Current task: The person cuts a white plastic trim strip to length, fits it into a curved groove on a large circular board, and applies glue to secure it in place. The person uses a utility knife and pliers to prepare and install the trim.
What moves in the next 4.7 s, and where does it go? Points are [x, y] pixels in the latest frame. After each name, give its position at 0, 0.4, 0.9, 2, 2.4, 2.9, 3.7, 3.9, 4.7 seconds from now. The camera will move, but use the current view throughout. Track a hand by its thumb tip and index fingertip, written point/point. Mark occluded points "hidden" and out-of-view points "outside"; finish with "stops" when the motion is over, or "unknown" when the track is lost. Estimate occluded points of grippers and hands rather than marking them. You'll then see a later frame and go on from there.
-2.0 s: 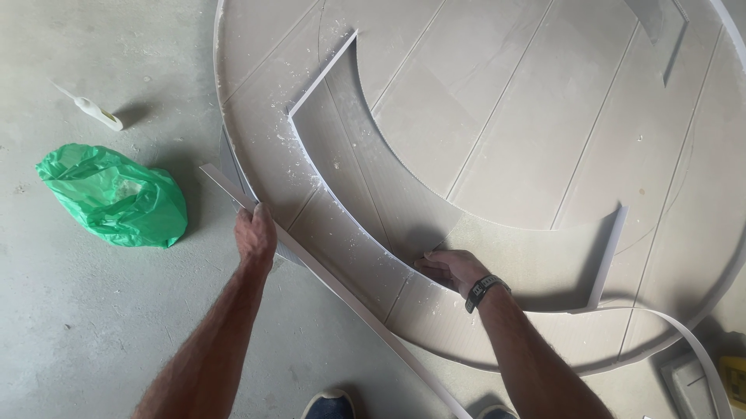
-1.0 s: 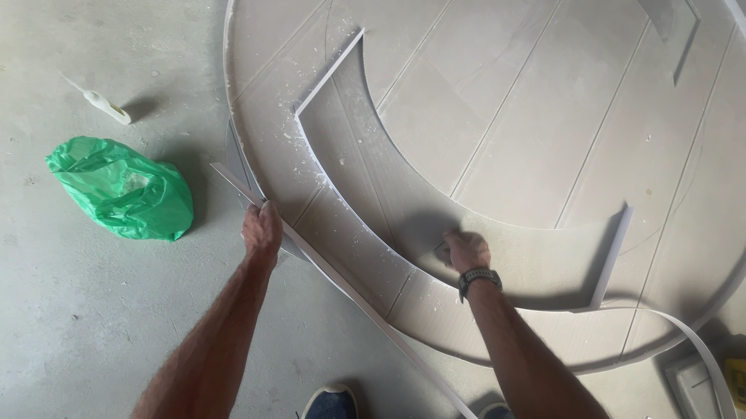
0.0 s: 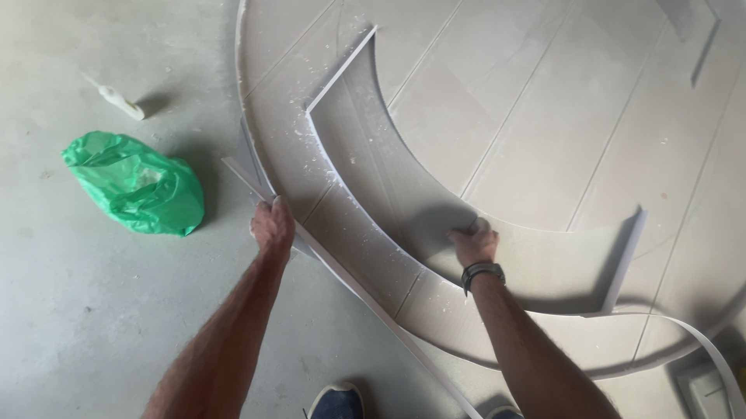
long white plastic trim strip: [359, 290] [358, 288] [358, 289] [359, 290] [360, 298] [352, 306] [374, 267] [391, 262] [384, 259]
left hand: [281, 203]/[284, 215] [282, 202]/[283, 212] [281, 203]/[283, 212] [281, 202]/[286, 209] [283, 204]/[287, 211] [281, 204]/[294, 218] [324, 163]/[349, 159] [324, 163]/[338, 167] [309, 141]/[325, 162]
right hand: [448, 234]/[475, 223] [445, 232]/[471, 215] [443, 229]/[471, 211] [445, 232]/[473, 211] [444, 231]/[473, 209] [446, 233]/[470, 212] [400, 298]/[400, 309] [425, 283]/[403, 306] [439, 312]/[412, 302]

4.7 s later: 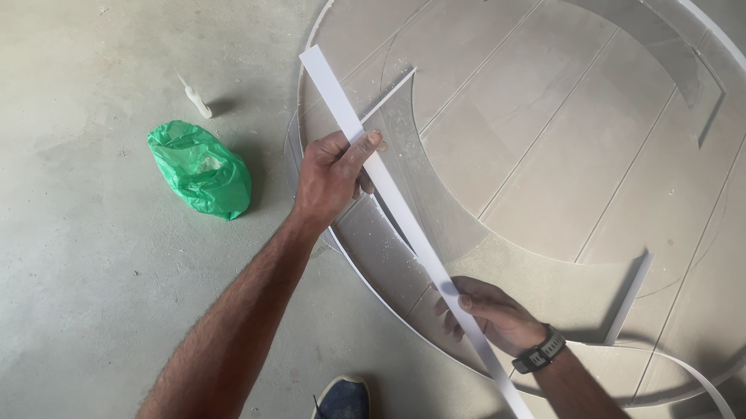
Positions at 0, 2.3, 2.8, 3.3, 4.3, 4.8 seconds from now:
long white plastic trim strip: [420, 244] [466, 348] [479, 309] [503, 329] [498, 331] [600, 262]
left hand: [379, 135]/[385, 156] [511, 316]/[507, 337] [489, 308]/[478, 338] [505, 344]/[498, 339] [496, 383]/[466, 357] [480, 369]/[461, 368]

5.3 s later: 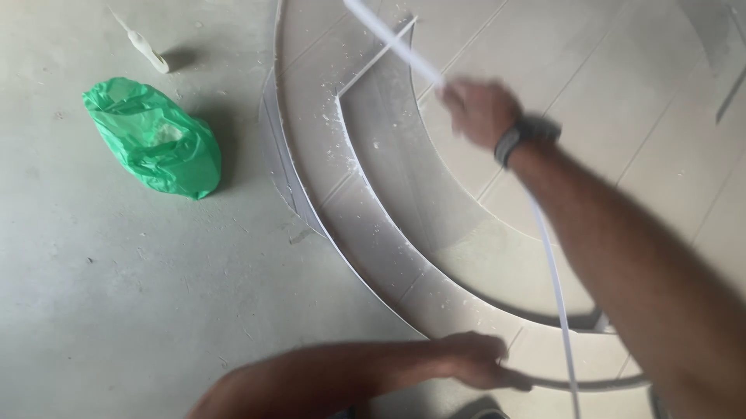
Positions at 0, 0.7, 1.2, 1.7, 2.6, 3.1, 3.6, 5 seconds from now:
long white plastic trim strip: [541, 221] [463, 247] [441, 235] [447, 230] [457, 226] [454, 223] [449, 203] [449, 203]
green plastic bag: [155, 140] [155, 140] [155, 140] [155, 140] [155, 140] [155, 140] [155, 140] [329, 131]
left hand: [536, 384]/[495, 360] [467, 329]/[456, 353] [445, 332]/[430, 338] [445, 333]/[432, 341] [436, 328]/[416, 322] [441, 322]/[425, 331] [183, 136]/[165, 130] [370, 109]/[356, 127]
right hand: [445, 84]/[455, 110] [423, 130]/[432, 156] [409, 100]/[417, 124] [416, 104]/[426, 129] [416, 107]/[434, 124] [415, 116]/[446, 121] [468, 182]/[478, 188] [556, 307]/[556, 309]

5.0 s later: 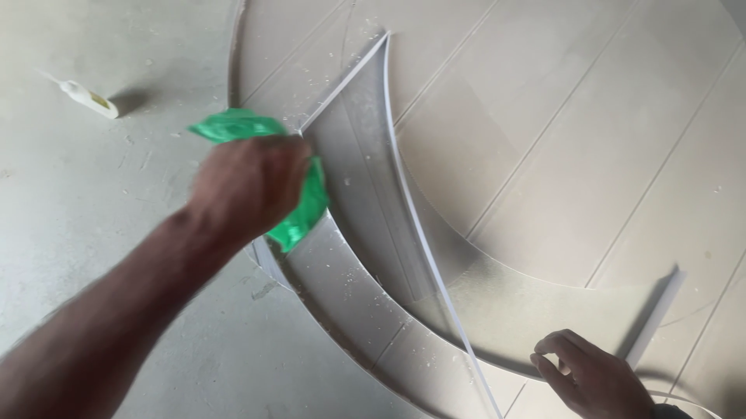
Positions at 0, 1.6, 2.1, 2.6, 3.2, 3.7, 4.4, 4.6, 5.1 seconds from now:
long white plastic trim strip: [429, 256] [429, 256] [429, 256] [429, 256] [400, 209] [390, 211] [382, 182] [382, 184] [377, 175]
green plastic bag: [274, 175] [549, 143] stops
small white glue bottle: [90, 99] [157, 12] [312, 68] [515, 112] [506, 85] stops
left hand: [297, 160]/[285, 179] outside [299, 44]/[310, 48] [510, 89]/[517, 67] [391, 57]/[383, 66] [394, 40]/[389, 41] [404, 29]/[397, 31] stops
right hand: [541, 363]/[542, 364] [647, 250]/[690, 264] [491, 270]/[506, 261] [489, 106]/[509, 127] [495, 81]/[512, 91] [470, 87]/[498, 85] [484, 50]/[510, 60] [483, 56]/[508, 69] [477, 76]/[505, 75]

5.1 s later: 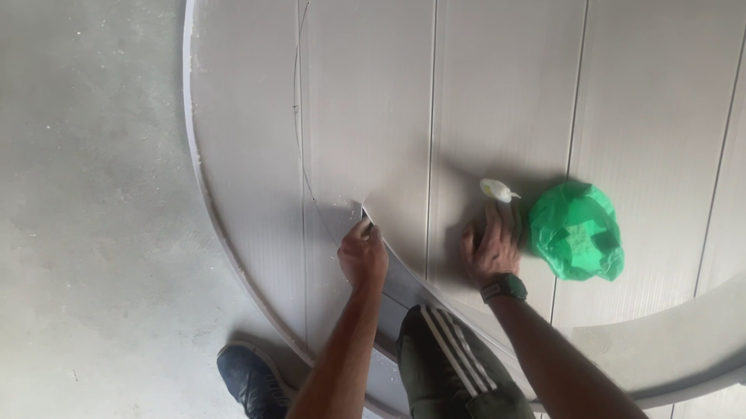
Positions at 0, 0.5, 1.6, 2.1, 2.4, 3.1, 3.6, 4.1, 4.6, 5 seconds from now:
long white plastic trim strip: [429, 293] [487, 335] [493, 323] [493, 324] [497, 329] [481, 323] [442, 299] [445, 306] [441, 293] [483, 319]
left hand: [375, 235]/[371, 225] [363, 230]/[362, 218] [362, 211]/[364, 212] [363, 212]/[364, 212] [362, 212]/[365, 212] [360, 211]/[362, 212] [358, 208]/[365, 211] [358, 212]/[364, 214] [362, 211]/[365, 212] [362, 213]/[360, 210]
right hand: [466, 229]/[490, 201] [380, 243]/[388, 246] [381, 233]/[386, 243] [386, 241]/[391, 245] [375, 235]/[389, 240] [383, 243]/[386, 235] [385, 226]/[403, 227] [384, 230]/[399, 230] [489, 246]/[491, 245] [623, 228]/[625, 220]

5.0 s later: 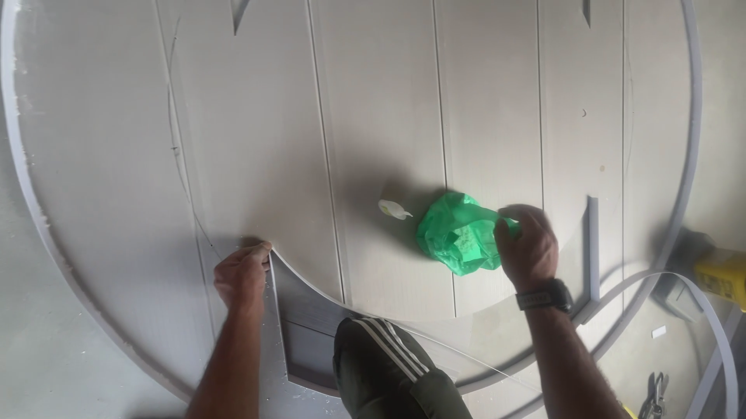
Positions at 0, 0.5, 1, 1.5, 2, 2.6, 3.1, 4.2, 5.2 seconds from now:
long white plastic trim strip: [402, 327] [407, 331] [410, 331] [412, 331] [371, 311] [355, 307] [440, 334] [401, 319] [381, 313]
small white glue bottle: [393, 209] [393, 209] [393, 209] [393, 209] [393, 209] [393, 209] [393, 209] [393, 209] [341, 248]
right hand: [494, 223]/[495, 217] [463, 242]/[462, 234] [467, 241]/[468, 242] [468, 241]/[470, 241] [320, 246]/[323, 244] [284, 238]/[280, 238] [297, 251]/[278, 237] [372, 240]/[388, 245] [338, 252]/[342, 242]

